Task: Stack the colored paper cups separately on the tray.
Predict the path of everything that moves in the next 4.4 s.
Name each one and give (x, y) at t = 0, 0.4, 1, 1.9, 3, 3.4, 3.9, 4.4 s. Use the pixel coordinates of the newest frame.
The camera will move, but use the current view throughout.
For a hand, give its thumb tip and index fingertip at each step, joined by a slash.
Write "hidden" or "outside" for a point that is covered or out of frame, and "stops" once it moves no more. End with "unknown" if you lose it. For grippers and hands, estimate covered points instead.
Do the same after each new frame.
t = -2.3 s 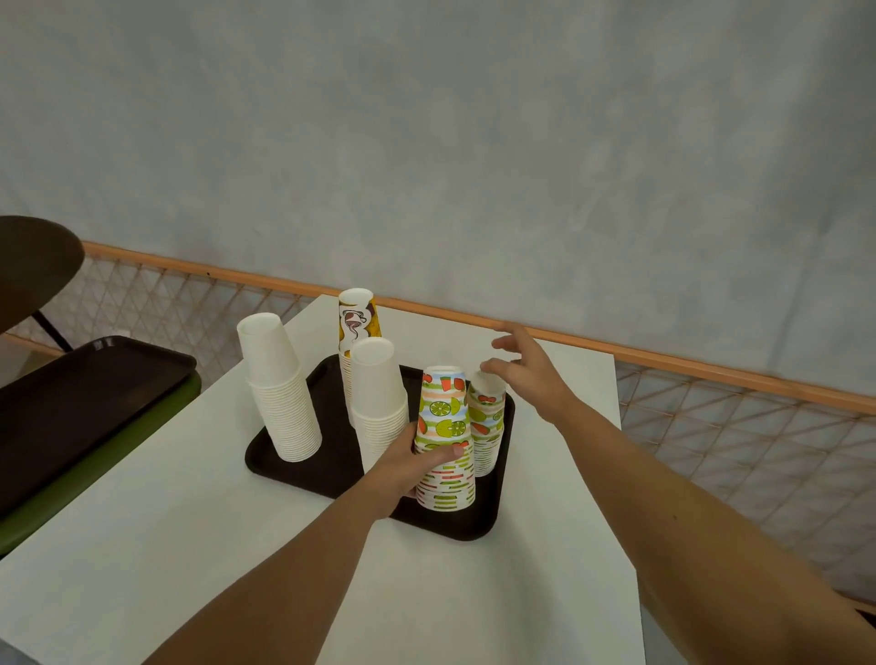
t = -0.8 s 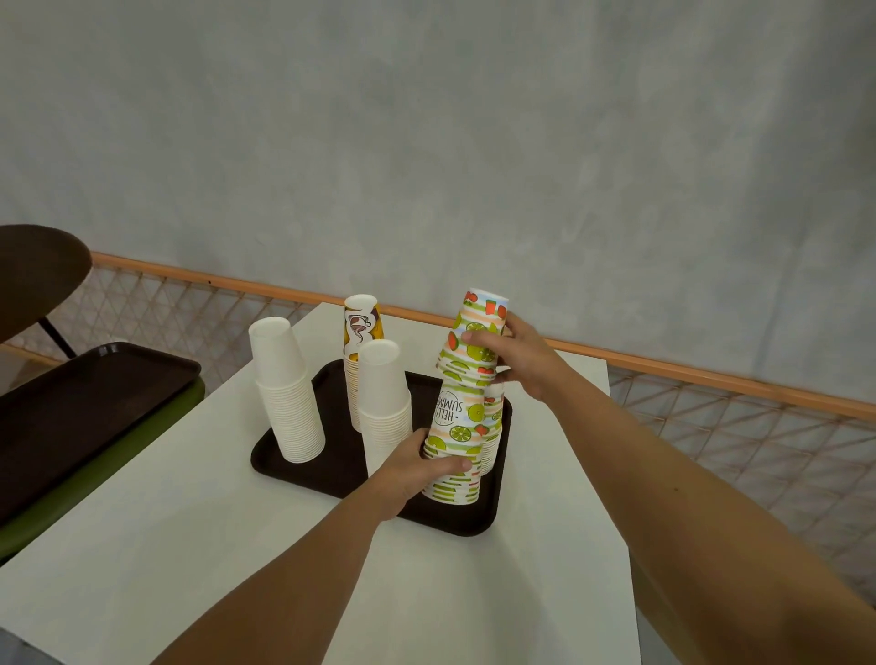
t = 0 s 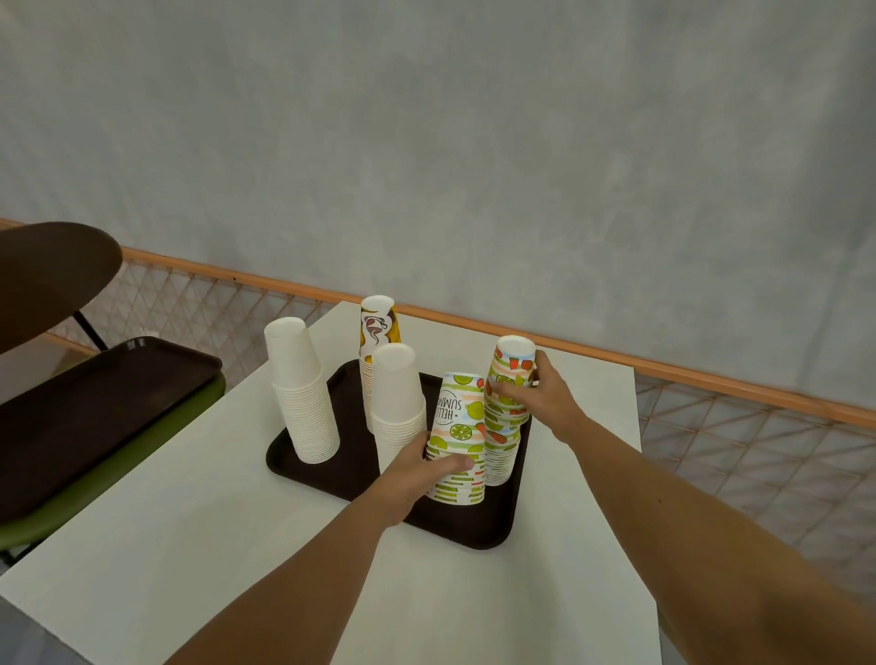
short stack of fruit-print paper cups: (458, 439) (466, 429) (485, 434) (476, 430) (469, 406) (486, 409) (491, 407) (480, 401)
few lime-print paper cups with lettering: (460, 410) (468, 400) (487, 395) (508, 333) hidden hidden hidden hidden
few fruit-print paper cups: hidden hidden hidden (480, 409) (471, 385) (487, 374) (494, 368) (528, 304)
left hand: (474, 463)/(462, 435) (481, 452)/(469, 427) (497, 444)/(486, 422) (489, 452)/(477, 426) (481, 426)/(472, 410) (496, 416)/(490, 397) (507, 424)/(494, 397) (494, 429)/(487, 409)
right hand: (492, 381)/(512, 356) (505, 358)/(519, 331) (471, 400)/(483, 364) (484, 343)/(503, 318) (521, 361)/(521, 331) (473, 378)/(491, 355) (471, 387)/(489, 359) (506, 312)/(536, 292)

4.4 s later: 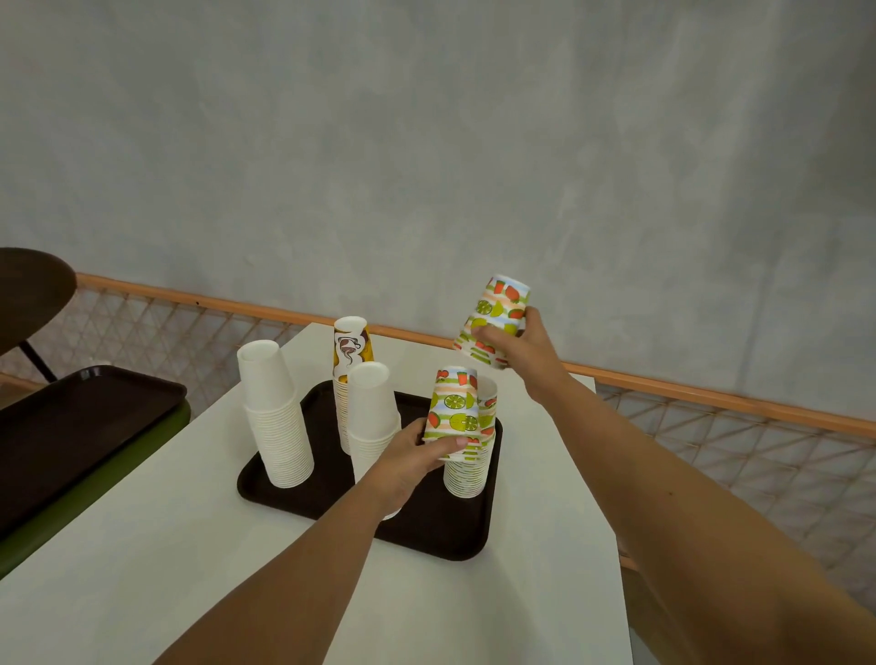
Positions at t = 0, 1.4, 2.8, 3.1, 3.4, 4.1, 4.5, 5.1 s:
tall stack of fruit-print paper cups: (474, 462) (474, 462) (474, 462) (474, 462) (474, 462) (472, 355) (475, 357) (478, 368)
short stack of fruit-print paper cups: (453, 414) (474, 336) hidden hidden hidden hidden hidden hidden
left hand: (467, 439)/(460, 421) (490, 363)/(480, 338) (452, 366)/(452, 355) (447, 417)/(445, 406) (436, 450)/(438, 439) (443, 416)/(449, 421) (447, 407)/(454, 412) (451, 401)/(456, 406)
right hand: (474, 329)/(501, 310) (460, 337)/(475, 311) (508, 353)/(507, 346) (499, 414)/(506, 399) (476, 464)/(495, 437) (461, 430)/(482, 408) (466, 417)/(485, 398) (468, 410)/(488, 393)

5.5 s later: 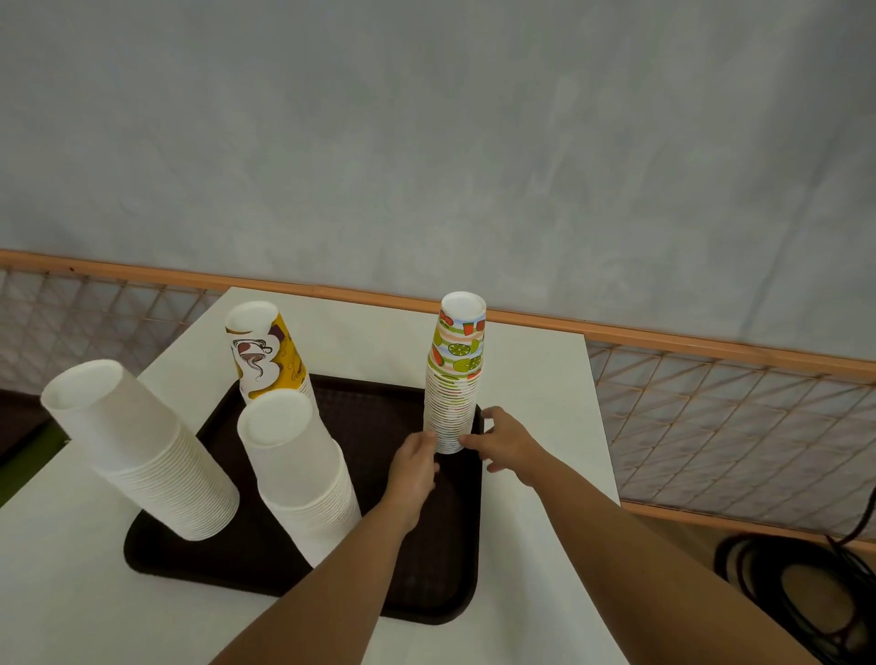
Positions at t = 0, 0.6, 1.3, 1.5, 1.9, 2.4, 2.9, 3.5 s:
stack of white paper cups: (300, 479) (300, 479) (309, 485) (318, 482) (358, 441) (375, 394) (386, 374) (385, 364)
left hand: (433, 432)/(433, 428) (402, 531)/(416, 530) (293, 581)/(286, 534) (315, 554)/(310, 515) (349, 507)/(342, 478) (359, 463)/(358, 430) (369, 440)/(365, 411) (369, 429)/(363, 401)
right hand: (458, 439)/(479, 415) (429, 514)/(431, 490) (309, 572)/(367, 499) (299, 558)/(357, 495) (344, 500)/(387, 458) (367, 452)/(397, 417) (378, 448)/(404, 403) (374, 439)/(402, 397)

